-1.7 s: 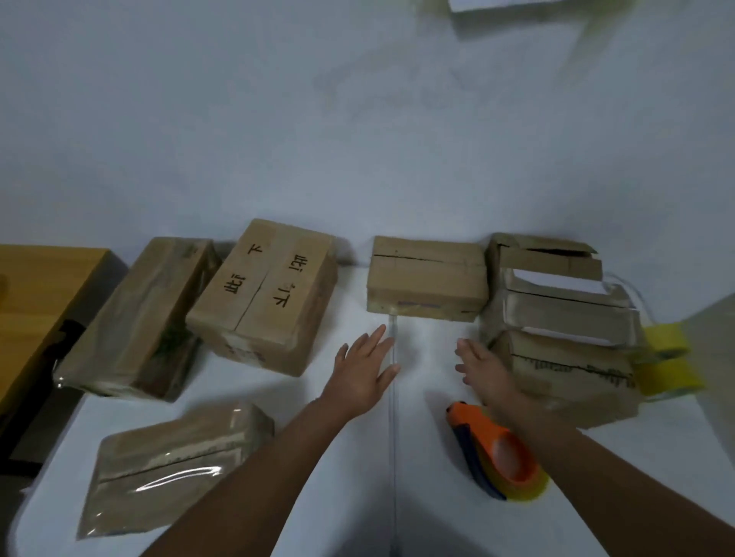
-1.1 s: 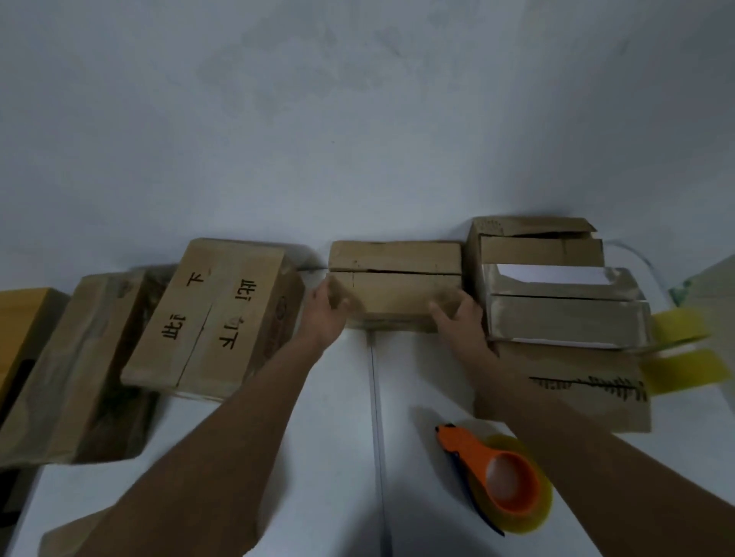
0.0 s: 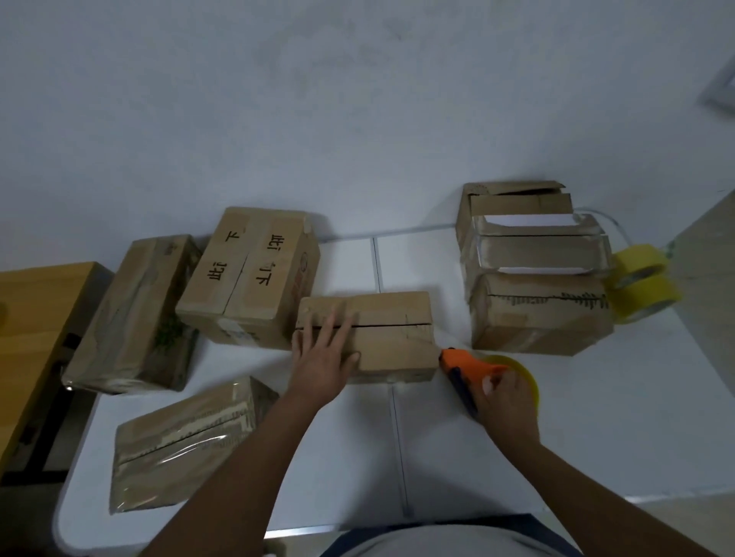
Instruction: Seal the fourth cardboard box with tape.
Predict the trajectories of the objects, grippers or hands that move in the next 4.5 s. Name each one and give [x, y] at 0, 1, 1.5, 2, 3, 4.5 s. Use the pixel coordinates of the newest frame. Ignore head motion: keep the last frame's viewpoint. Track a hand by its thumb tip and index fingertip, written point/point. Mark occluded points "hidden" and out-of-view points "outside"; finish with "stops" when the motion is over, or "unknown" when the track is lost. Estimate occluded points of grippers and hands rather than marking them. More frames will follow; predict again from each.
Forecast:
small plain cardboard box: [367, 335] [403, 377] [419, 388] stops
orange and blue tape dispenser: [488, 382] [466, 331] [433, 368] [433, 366] [444, 368] [419, 366]
left hand: [359, 352]/[349, 313] [395, 399]/[389, 358] [406, 406]/[402, 374] [375, 337]/[391, 346] [394, 344]/[403, 345] [330, 356]/[335, 361]
right hand: [473, 382]/[488, 385] [486, 313]/[483, 330] [429, 342]/[445, 358] [430, 343]/[439, 350] [451, 346]/[451, 352] [397, 344]/[428, 339]

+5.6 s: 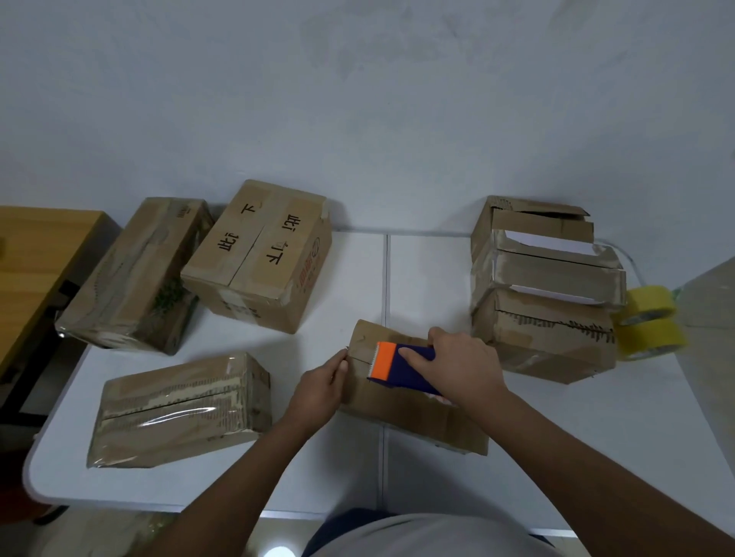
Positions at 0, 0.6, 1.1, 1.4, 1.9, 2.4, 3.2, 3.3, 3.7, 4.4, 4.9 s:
small plain cardboard box: [413, 393] [417, 395] [419, 386] [412, 382] [397, 373] [375, 341] [376, 338] [377, 338] [378, 340] [379, 333] [379, 333]
orange and blue tape dispenser: [418, 370] [422, 372] [514, 402] [505, 403] [487, 403] [448, 384] [472, 409] [473, 410] [472, 417] [487, 439] [475, 426]
left hand: [347, 360]/[346, 343] [374, 415]/[384, 332] [375, 418]/[385, 332] [366, 410]/[379, 326] [403, 354]/[387, 316] [386, 324]/[375, 294] [392, 333]/[374, 297] [391, 330]/[377, 296] [411, 354]/[399, 317] [443, 374]/[426, 335] [441, 371]/[427, 334]
right hand: [401, 343]/[433, 346] [401, 349]/[441, 361] [491, 374]/[527, 397] [481, 372]/[519, 395] [463, 368]/[503, 392] [434, 350]/[461, 376] [472, 386]/[483, 402] [471, 387]/[482, 401] [474, 395]/[484, 409] [489, 414]/[499, 431] [474, 394]/[488, 411]

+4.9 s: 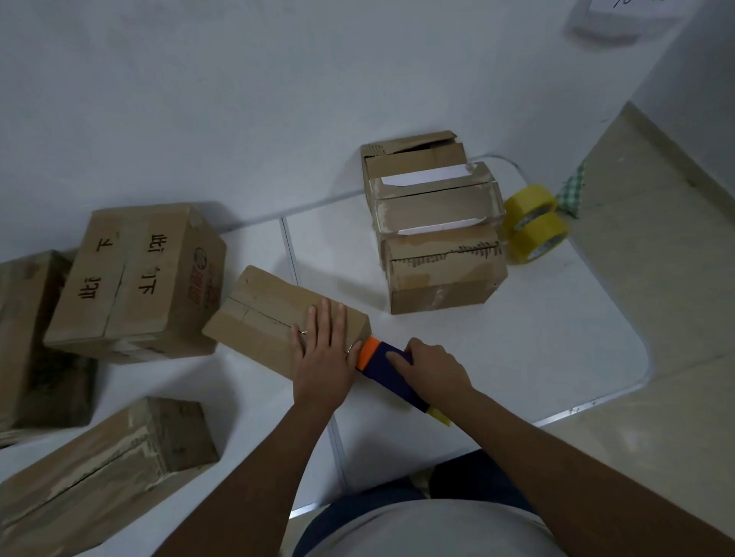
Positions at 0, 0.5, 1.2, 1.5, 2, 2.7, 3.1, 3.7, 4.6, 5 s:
small plain cardboard box: [287, 325] [286, 324] [290, 330] [290, 333] [297, 333] [288, 323] [292, 322] [304, 306] stops
orange and blue tape dispenser: [402, 378] [402, 374] [421, 348] [407, 355] [408, 358] [409, 354] [418, 347] [375, 336] [385, 353] [381, 347]
left hand: [356, 340]/[335, 309] [353, 340]/[334, 309] [347, 375]/[336, 329] [323, 402]/[300, 342] [318, 407]/[302, 344] [285, 398]/[279, 351] [263, 397]/[276, 350] [294, 333]/[300, 326] [323, 338]/[333, 337] [301, 332]/[309, 333]
right hand: [389, 351]/[410, 360] [386, 340]/[407, 354] [401, 337]/[422, 327] [397, 356]/[387, 357] [349, 390]/[333, 388] [376, 360]/[409, 353] [393, 349]/[414, 356] [373, 304]/[391, 329] [372, 322]/[390, 335] [357, 325]/[385, 331]

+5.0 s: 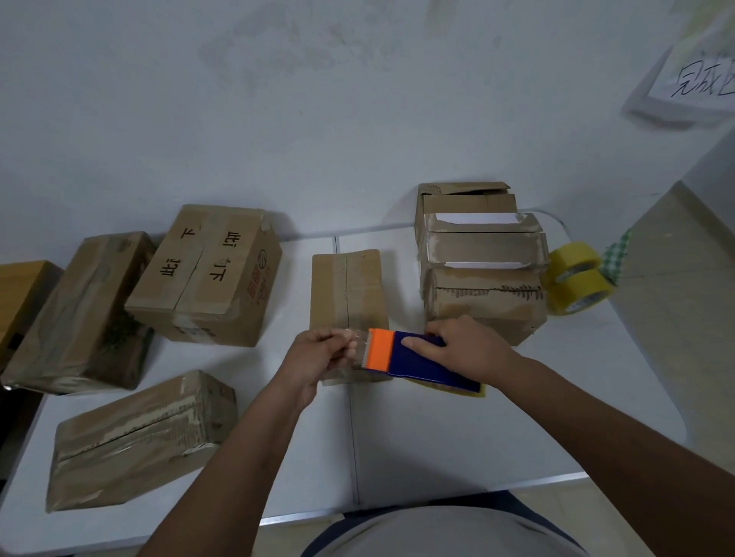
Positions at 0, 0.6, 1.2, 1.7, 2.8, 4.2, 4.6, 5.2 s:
orange and blue tape dispenser: [423, 361] [448, 364] [453, 357] [446, 352] [413, 373] [410, 377] [413, 379] [434, 378]
left hand: [349, 335]/[356, 337] [302, 355]/[305, 356] [290, 360]/[293, 363] [300, 357]/[300, 367] [268, 346]/[279, 351] [278, 381]/[302, 341] [359, 335]/[368, 308] [365, 338]/[368, 313]
right hand: [405, 336]/[427, 347] [420, 340]/[448, 354] [421, 335]/[459, 349] [418, 332]/[458, 346] [396, 351]/[430, 366] [401, 360]/[412, 355] [396, 352]/[429, 374] [417, 357]/[446, 370]

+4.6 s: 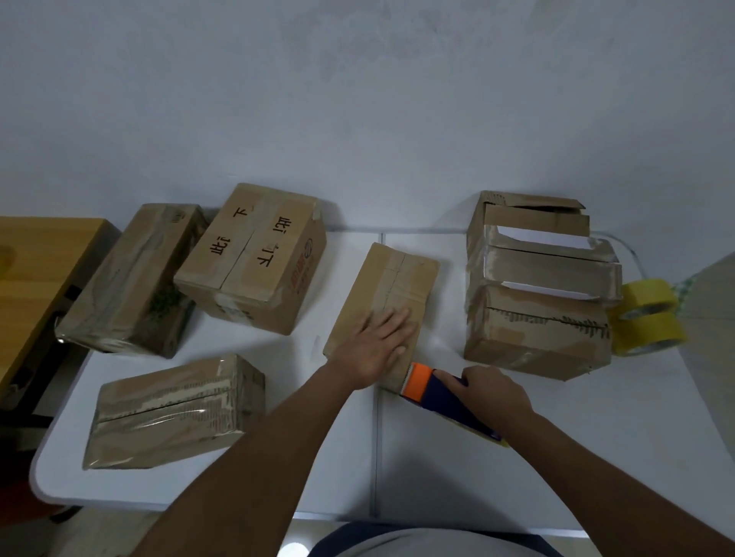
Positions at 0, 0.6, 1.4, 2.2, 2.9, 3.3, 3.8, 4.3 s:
small plain cardboard box: [382, 316] [383, 313] [381, 320] [381, 321] [374, 331] stops
orange and blue tape dispenser: [452, 402] [473, 406] [496, 413] [504, 390] [499, 400] stops
left hand: [400, 345]/[413, 317] [407, 349]/[411, 322] [431, 373]/[429, 371] [428, 370]/[425, 372] [418, 366]/[417, 348] [394, 394]/[397, 351] [407, 404]/[389, 361] [411, 397]/[403, 352]
right hand: [437, 369]/[469, 397] [460, 379]/[488, 397] [486, 392]/[509, 404] [488, 390]/[509, 389] [445, 385]/[440, 391] [450, 380]/[445, 387] stops

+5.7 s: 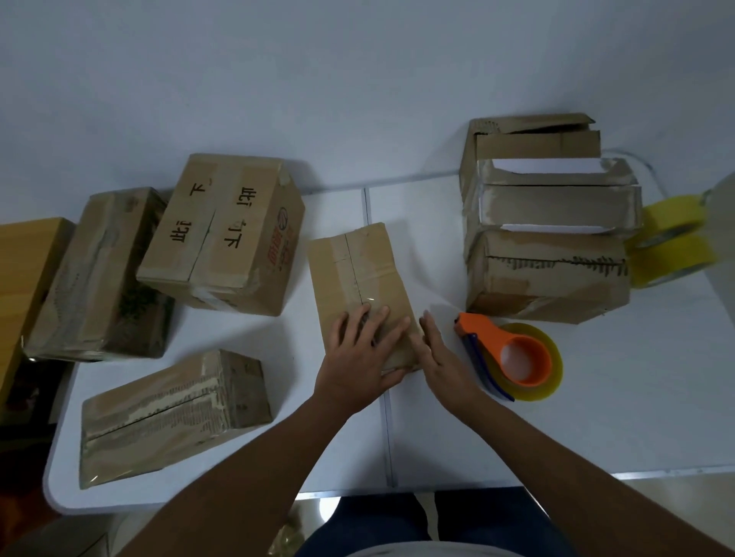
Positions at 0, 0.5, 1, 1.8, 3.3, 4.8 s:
small plain cardboard box: [363, 301] [369, 306] [366, 320] [367, 323] [372, 317] [345, 336]
left hand: [406, 366]/[397, 320] [408, 381]/[404, 327] [377, 338]/[384, 310] [298, 388]/[310, 385] [328, 373]/[333, 367] [350, 357]/[326, 312]
right hand: [418, 334]/[424, 310] [405, 377]/[416, 329] [407, 392]/[421, 331] [345, 399]/[346, 347] [355, 393]/[347, 344] [376, 354]/[388, 322]

